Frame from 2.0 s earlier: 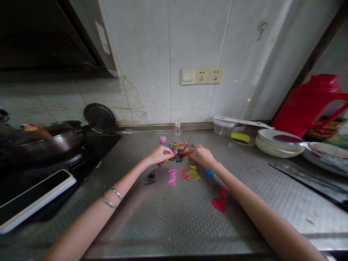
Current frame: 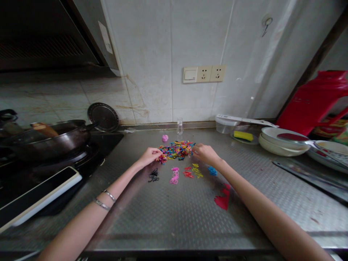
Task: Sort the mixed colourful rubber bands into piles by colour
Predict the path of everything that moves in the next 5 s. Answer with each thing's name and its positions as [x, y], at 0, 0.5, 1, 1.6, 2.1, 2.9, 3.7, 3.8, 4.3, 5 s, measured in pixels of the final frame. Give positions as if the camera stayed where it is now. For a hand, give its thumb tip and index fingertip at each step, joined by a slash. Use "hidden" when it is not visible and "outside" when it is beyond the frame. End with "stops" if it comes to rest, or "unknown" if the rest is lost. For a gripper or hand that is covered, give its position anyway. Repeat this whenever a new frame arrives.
blue rubber band: hidden hidden hidden hidden hidden hidden hidden [185, 151] [186, 147] [213, 163]
left hand: [163, 153]/[163, 156] [163, 154]/[163, 158] [163, 154]/[164, 159] [163, 154]/[164, 159] [163, 154]/[164, 159] [176, 153]/[176, 153] [181, 151]/[181, 150] [180, 150]/[179, 150] [184, 152]/[184, 151] [211, 166]/[214, 163]
right hand: [194, 152]/[195, 153] [193, 154]/[191, 154] [194, 153]/[190, 153] [196, 152]/[192, 151] [196, 152]/[192, 151] [189, 149]/[185, 147] [188, 152]/[184, 150] [188, 154]/[185, 154] [193, 148]/[190, 149] [202, 142]/[200, 143]

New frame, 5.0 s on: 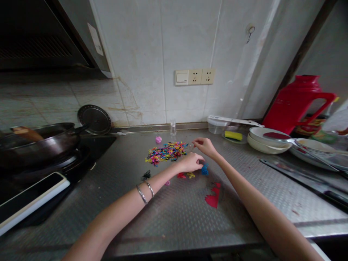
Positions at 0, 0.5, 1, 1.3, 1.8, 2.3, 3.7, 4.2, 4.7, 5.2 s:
blue rubber band: hidden hidden [186, 152] [189, 149] [202, 160] hidden hidden hidden hidden hidden
yellow rubber band: hidden hidden hidden hidden hidden hidden [184, 152] [182, 148] [181, 147] [187, 160]
left hand: [202, 166]/[205, 163] [162, 150]/[164, 149] [150, 150]/[152, 149] [149, 151]/[152, 149] [149, 151]/[151, 151] [156, 164]/[156, 163] [181, 165]/[179, 166] [184, 154]/[184, 151] [183, 150]/[182, 152] [178, 151]/[178, 151]
right hand: [194, 143]/[192, 144] [189, 154]/[185, 151] [188, 154]/[184, 152] [191, 152]/[186, 149] [205, 161]/[201, 160] [199, 154]/[196, 155] [186, 156]/[186, 155] [184, 147]/[182, 148] [184, 145]/[182, 146] [190, 159]/[188, 161]

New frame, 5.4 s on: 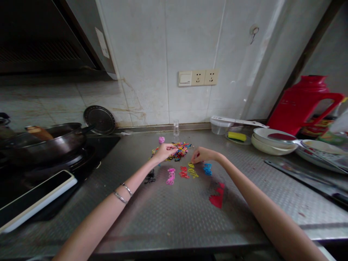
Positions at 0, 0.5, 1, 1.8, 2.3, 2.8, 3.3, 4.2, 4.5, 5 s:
black rubber band: hidden [154, 160] [151, 171] hidden hidden hidden hidden hidden hidden hidden
left hand: [180, 150]/[179, 151] [155, 162]/[155, 164] [149, 171]/[151, 171] [150, 162]/[151, 166] [151, 159]/[152, 160] [154, 165]/[155, 164] [151, 166]/[152, 167] [150, 158]/[149, 161] stops
right hand: [194, 162]/[193, 164] [195, 159]/[192, 159] [193, 155]/[189, 156] [182, 160]/[180, 160] [173, 161]/[171, 163] [160, 167]/[157, 167] [176, 156]/[174, 157] [159, 165]/[157, 159] [164, 163]/[160, 159] [168, 159]/[163, 155]

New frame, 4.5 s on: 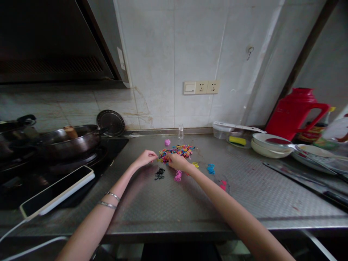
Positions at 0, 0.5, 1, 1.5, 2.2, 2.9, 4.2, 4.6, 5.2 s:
pink rubber band: hidden hidden hidden hidden hidden [172, 152] [176, 167] hidden hidden
left hand: [158, 157]/[157, 160] [160, 159]/[159, 161] [162, 162]/[162, 163] [164, 163]/[164, 165] [163, 159]/[162, 161] [171, 154]/[172, 155] [176, 168]/[176, 169] [172, 162]/[173, 162] [171, 157]/[169, 158]
right hand: [171, 162]/[167, 159] [175, 159]/[170, 155] [210, 159]/[205, 157] [201, 156]/[196, 156] [195, 157]/[192, 157] [180, 158]/[178, 152] [191, 152]/[188, 149] [190, 158]/[185, 156] [185, 156]/[184, 157]

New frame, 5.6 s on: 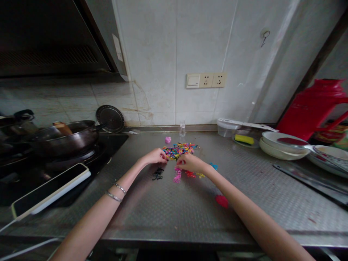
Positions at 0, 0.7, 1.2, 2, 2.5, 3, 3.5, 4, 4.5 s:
left hand: [168, 163]/[167, 163] [167, 158]/[167, 159] [171, 160]/[171, 162] [162, 166]/[161, 165] [184, 154]/[184, 155] [185, 160]/[185, 162] [186, 158]/[185, 160] [173, 147]/[172, 150] [163, 155]/[164, 156]
right hand: [179, 167]/[178, 167] [184, 156]/[182, 156] [176, 162]/[172, 161] [183, 155]/[181, 154] [186, 153]/[183, 153] unknown

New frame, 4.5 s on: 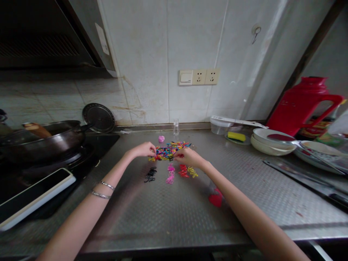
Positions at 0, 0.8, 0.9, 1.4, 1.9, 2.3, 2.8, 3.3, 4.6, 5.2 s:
yellow rubber band: [152, 159] [150, 160] [150, 160] [183, 159] [189, 162] hidden hidden hidden hidden hidden
black rubber band: hidden hidden hidden hidden hidden hidden hidden hidden [167, 148] [163, 155]
left hand: [156, 155]/[157, 156] [149, 162]/[147, 161] [149, 161]/[147, 161] [182, 160]/[181, 160] [188, 161]/[187, 162] [165, 150]/[164, 152] [162, 148]/[162, 150] [173, 150]/[173, 150] [168, 149]/[169, 150] [163, 156]/[164, 157]
right hand: [176, 159]/[175, 160] [178, 156]/[178, 158] [180, 155]/[180, 157] [190, 148]/[188, 149] [193, 150]/[190, 149] [188, 150]/[188, 150] [192, 147]/[191, 148] [181, 149]/[180, 149] [177, 156]/[175, 156] [179, 156]/[177, 158]

